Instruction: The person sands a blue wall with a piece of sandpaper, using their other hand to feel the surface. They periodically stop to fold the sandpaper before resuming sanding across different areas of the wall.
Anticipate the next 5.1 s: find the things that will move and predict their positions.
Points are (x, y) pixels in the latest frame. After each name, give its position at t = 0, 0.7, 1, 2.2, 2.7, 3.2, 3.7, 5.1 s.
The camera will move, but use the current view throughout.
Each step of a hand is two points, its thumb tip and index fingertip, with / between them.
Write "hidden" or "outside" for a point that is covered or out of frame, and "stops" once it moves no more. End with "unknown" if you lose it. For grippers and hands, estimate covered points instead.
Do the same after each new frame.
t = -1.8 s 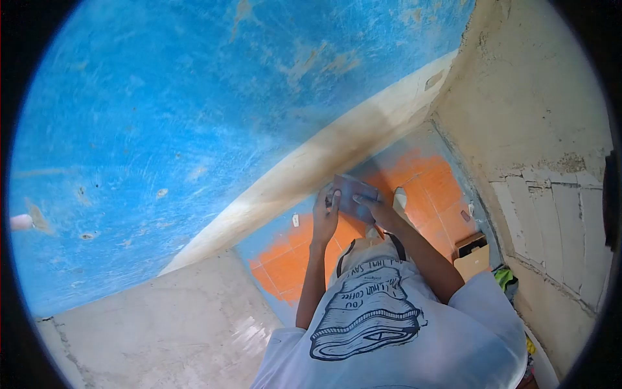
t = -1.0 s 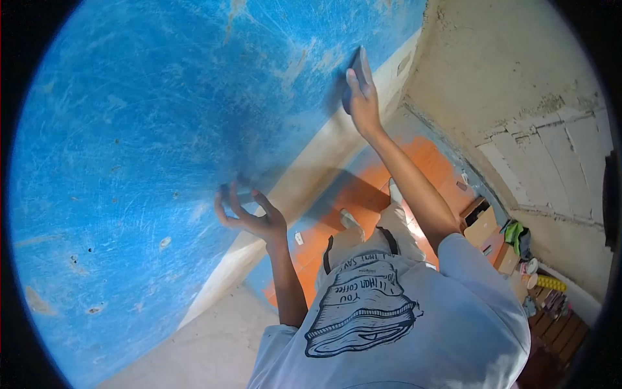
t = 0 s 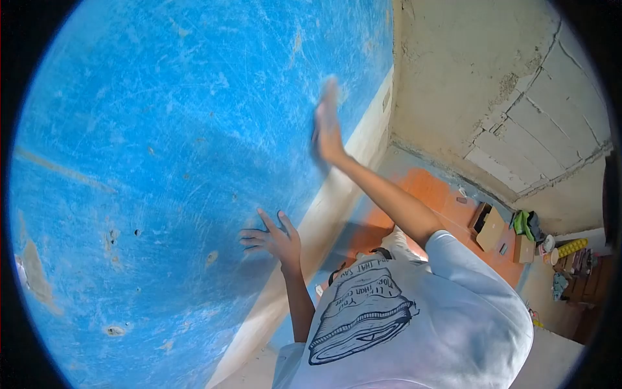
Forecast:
folded sheet of sandpaper: (328, 95) (320, 121) (329, 140) (319, 129) (326, 125) (346, 134) (296, 136) (347, 120)
left hand: (282, 214)/(253, 208) (286, 219)/(255, 212) (279, 224)/(249, 221) (287, 220)/(258, 215) (286, 219)/(259, 214) (286, 221)/(264, 215) unknown
right hand: (308, 120)/(318, 90) (305, 142)/(317, 114) (307, 160)/(322, 133) (312, 149)/(319, 121) (314, 144)/(327, 118) (329, 135)/(340, 121) (299, 164)/(297, 130) (334, 121)/(344, 108)

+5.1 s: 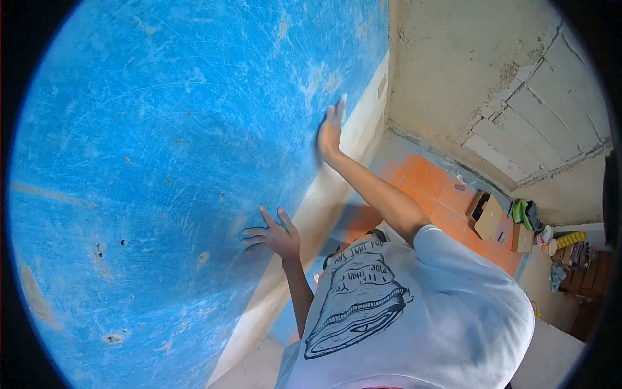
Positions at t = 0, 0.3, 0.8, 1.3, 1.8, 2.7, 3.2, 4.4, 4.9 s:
folded sheet of sandpaper: (340, 108) (340, 113) (307, 116) (292, 140) (337, 111) (316, 81) (354, 77) (366, 65) (369, 54)
left hand: (282, 211)/(258, 206) (282, 212)/(258, 207) (283, 212)/(257, 207) (283, 212)/(257, 208) (285, 214)/(258, 210) (298, 204)/(264, 202) (317, 179)/(283, 174) (349, 126)/(318, 121) (339, 129)/(308, 125)
right hand: (326, 110)/(338, 96) (323, 111)/(337, 97) (301, 145)/(308, 111) (294, 159)/(296, 126) (302, 135)/(311, 105) (307, 108)/(317, 75) (338, 80)/(350, 66) (353, 67)/(358, 58) (358, 66)/(360, 49)

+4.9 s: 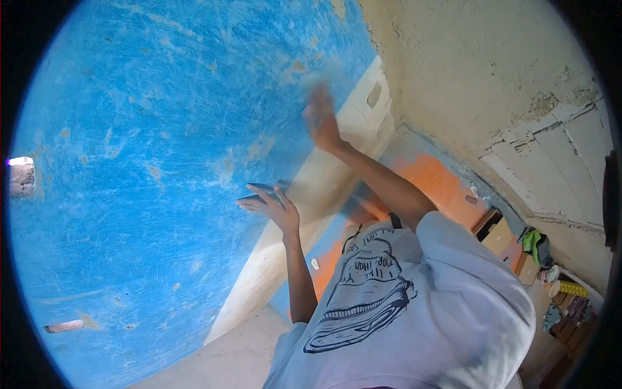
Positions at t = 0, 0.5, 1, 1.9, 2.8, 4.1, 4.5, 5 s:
folded sheet of sandpaper: (317, 91) (288, 104) (330, 83) (263, 131) (281, 121) (321, 171) (337, 178) (359, 194)
left hand: (277, 188)/(247, 186) (279, 179)/(246, 184) (281, 179)/(248, 186) (282, 177)/(249, 184) (279, 176)/(254, 180) (307, 186)/(280, 176) (325, 185)/(327, 185) (339, 185)/(339, 176)
right hand: (300, 112)/(305, 86) (296, 120)/(300, 92) (314, 90)/(327, 73) (282, 131)/(278, 103) (292, 128)/(286, 101) (323, 178)/(314, 169) (352, 175)/(342, 166) (366, 184)/(357, 174)

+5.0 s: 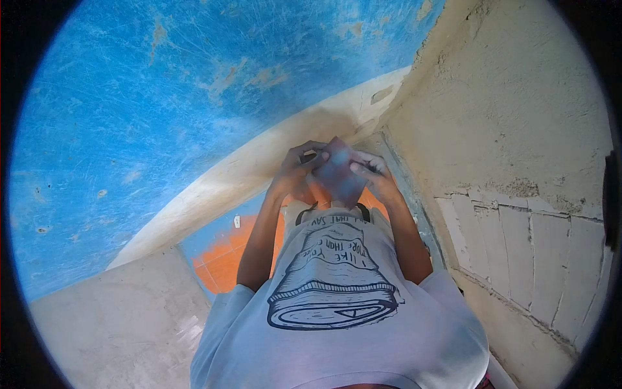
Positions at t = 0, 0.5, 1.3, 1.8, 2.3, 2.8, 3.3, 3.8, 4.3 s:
folded sheet of sandpaper: (339, 172) (353, 166) (327, 71) (345, 69) (347, 72) (316, 62) (343, 65) (334, 57) (327, 63)
left hand: (326, 154)/(327, 146) (335, 154)/(329, 143) (260, 110)/(234, 93) (255, 107)/(222, 97) (258, 110)/(227, 97) stops
right hand: (352, 167)/(344, 153) (388, 162)/(353, 152) (320, 77)/(340, 52) (316, 70)/(342, 53) (336, 62)/(359, 60) (305, 63)/(336, 53) (338, 53)/(354, 55) (322, 57)/(348, 50) (318, 57)/(340, 56)

